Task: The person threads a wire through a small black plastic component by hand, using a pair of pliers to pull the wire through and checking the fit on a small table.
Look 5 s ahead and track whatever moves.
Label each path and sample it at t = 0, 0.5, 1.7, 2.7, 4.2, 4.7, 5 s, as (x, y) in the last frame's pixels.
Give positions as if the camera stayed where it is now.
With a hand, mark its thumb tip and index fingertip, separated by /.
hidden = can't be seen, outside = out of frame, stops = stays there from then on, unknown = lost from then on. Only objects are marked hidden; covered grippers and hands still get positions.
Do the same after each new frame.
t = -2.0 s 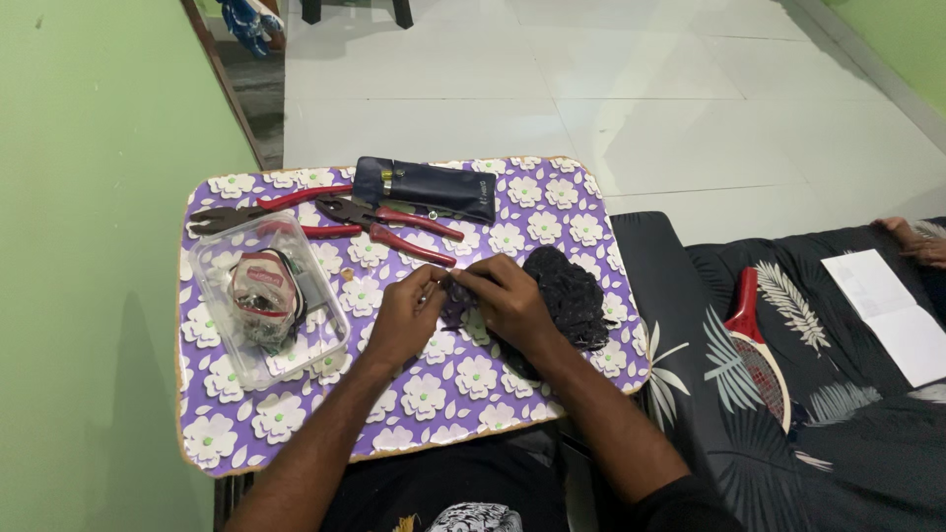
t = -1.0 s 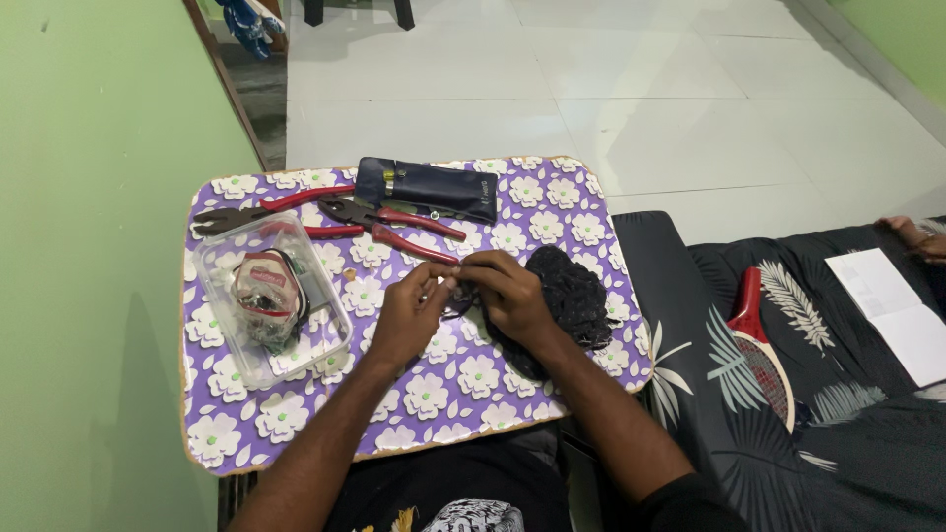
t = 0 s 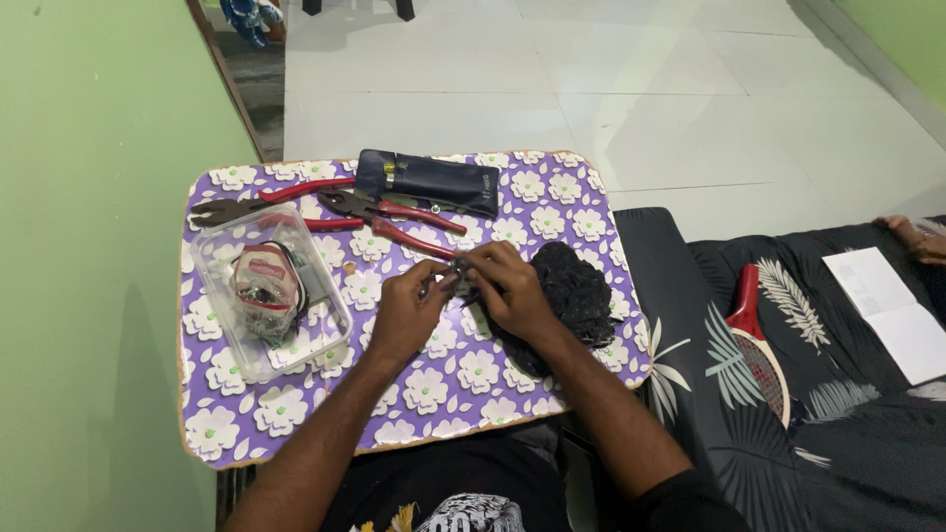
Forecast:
left hand: (450, 283)/(452, 275) (445, 287)/(449, 278) (444, 274)/(446, 279) (453, 283)/(456, 286) (434, 266)/(454, 271) (453, 272)/(464, 275) (455, 277)/(464, 276)
right hand: (470, 273)/(459, 252) (465, 283)/(453, 254) (481, 269)/(481, 254) (465, 280)/(479, 274) (454, 303)/(455, 288) (467, 275)/(467, 254) (461, 282)/(457, 255)

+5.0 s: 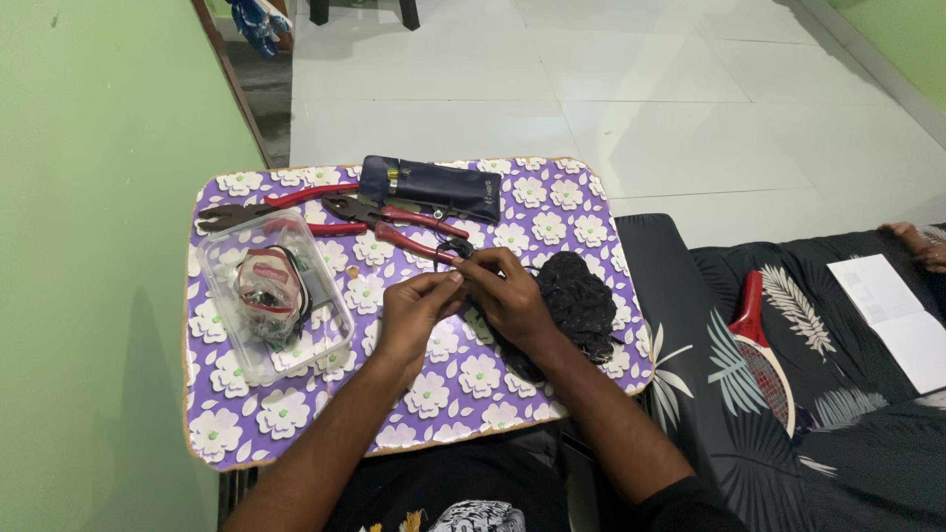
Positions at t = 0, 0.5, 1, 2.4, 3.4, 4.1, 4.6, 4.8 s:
left hand: (456, 279)/(465, 279) (456, 284)/(462, 284) (459, 288)/(461, 261) (450, 280)/(452, 264) stops

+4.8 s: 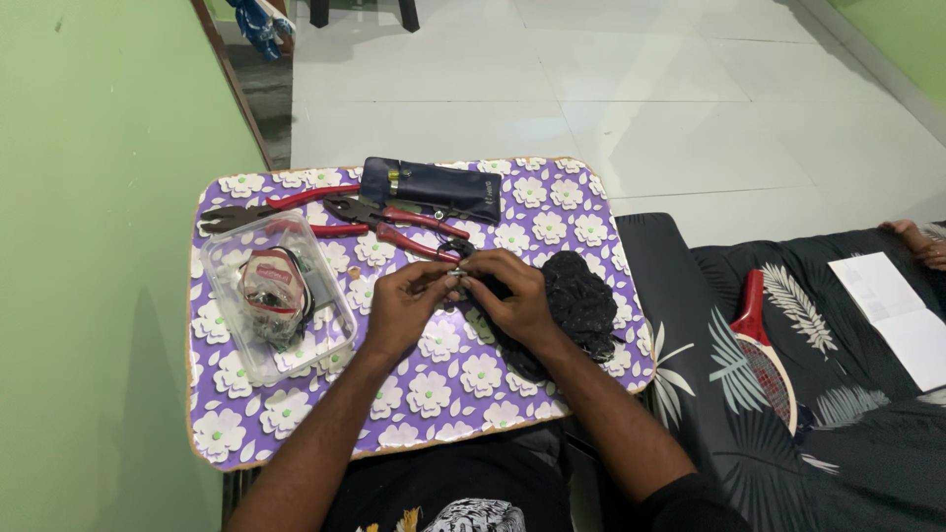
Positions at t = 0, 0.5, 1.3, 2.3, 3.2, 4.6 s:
right hand: (464, 281)/(466, 266) (465, 281)/(466, 267) (479, 271)/(465, 260) (478, 279)/(464, 271) (483, 282)/(468, 250) (481, 275)/(485, 267)

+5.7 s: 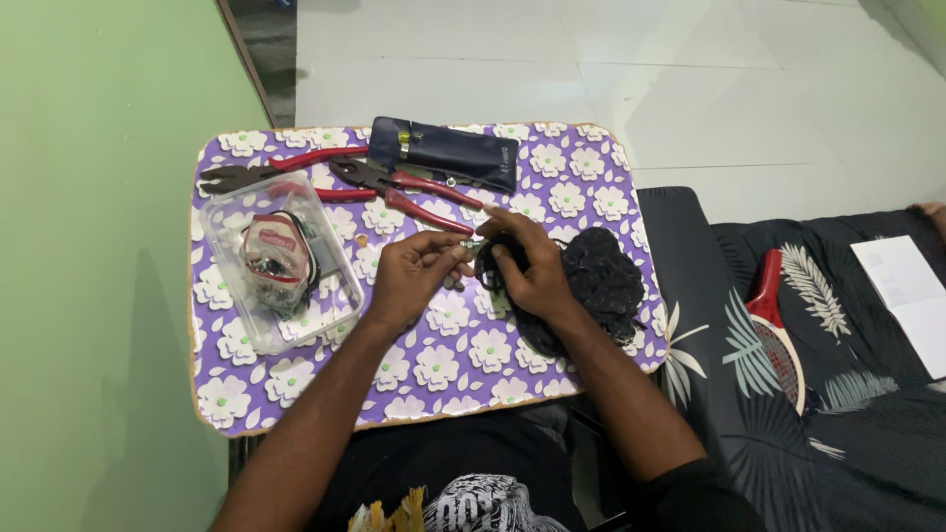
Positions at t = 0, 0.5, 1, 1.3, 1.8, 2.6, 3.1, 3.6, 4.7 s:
small silver nut: (473, 244) (475, 246) (473, 250) (476, 252) (477, 248) (477, 251) (478, 216) hidden (440, 178)
right hand: (502, 254)/(492, 221) (507, 253)/(487, 230) (498, 253)/(487, 242) (481, 263)/(481, 244) (480, 261)/(485, 244) (478, 261)/(482, 246) (492, 221)/(484, 210) (435, 177)/(431, 170) (312, 271)/(311, 275)

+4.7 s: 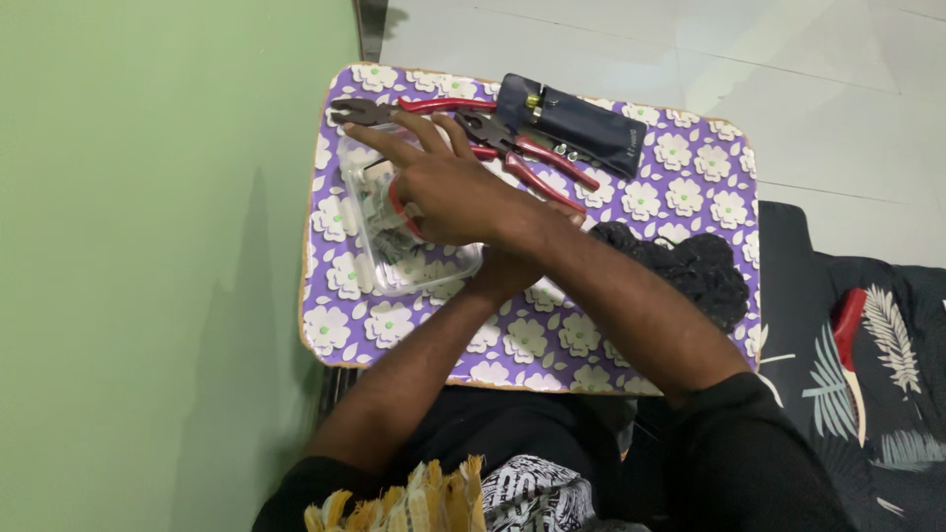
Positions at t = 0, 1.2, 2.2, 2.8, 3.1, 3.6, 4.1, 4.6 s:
clear zip bag with red rim: (396, 225) (386, 231) (393, 237) (391, 237) (395, 241) (390, 240) stops
right hand: (425, 227)/(424, 230) (429, 227)/(403, 229) (424, 222)/(341, 170) (420, 227)/(425, 244) (397, 227)/(396, 233) (409, 240)/(414, 246) (413, 241)/(415, 246) (413, 236)/(342, 184)

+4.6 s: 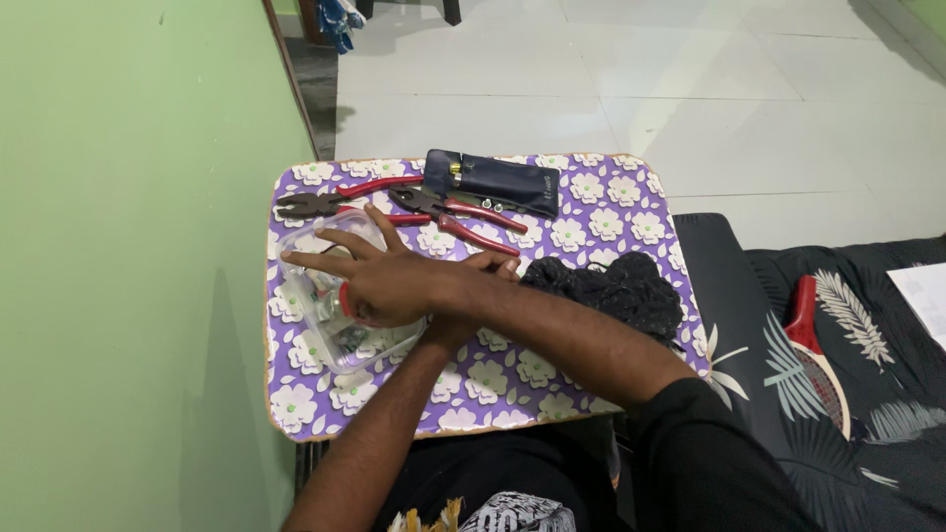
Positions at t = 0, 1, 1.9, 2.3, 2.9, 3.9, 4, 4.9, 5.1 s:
small silver nut: hidden hidden (436, 252) (496, 257) (510, 263) stops
left hand: (514, 267)/(517, 271) (512, 269)/(515, 271) (502, 274)/(496, 264) (482, 250)/(497, 244) (504, 266)/(504, 253) (504, 267)/(507, 259) stops
right hand: (362, 300)/(288, 265) (379, 301)/(375, 315) (445, 260)/(433, 245) (505, 265)/(499, 245) (512, 269)/(513, 255) (515, 268)/(516, 255) (515, 269)/(515, 258) (522, 273)/(522, 251) (522, 275)/(518, 258)

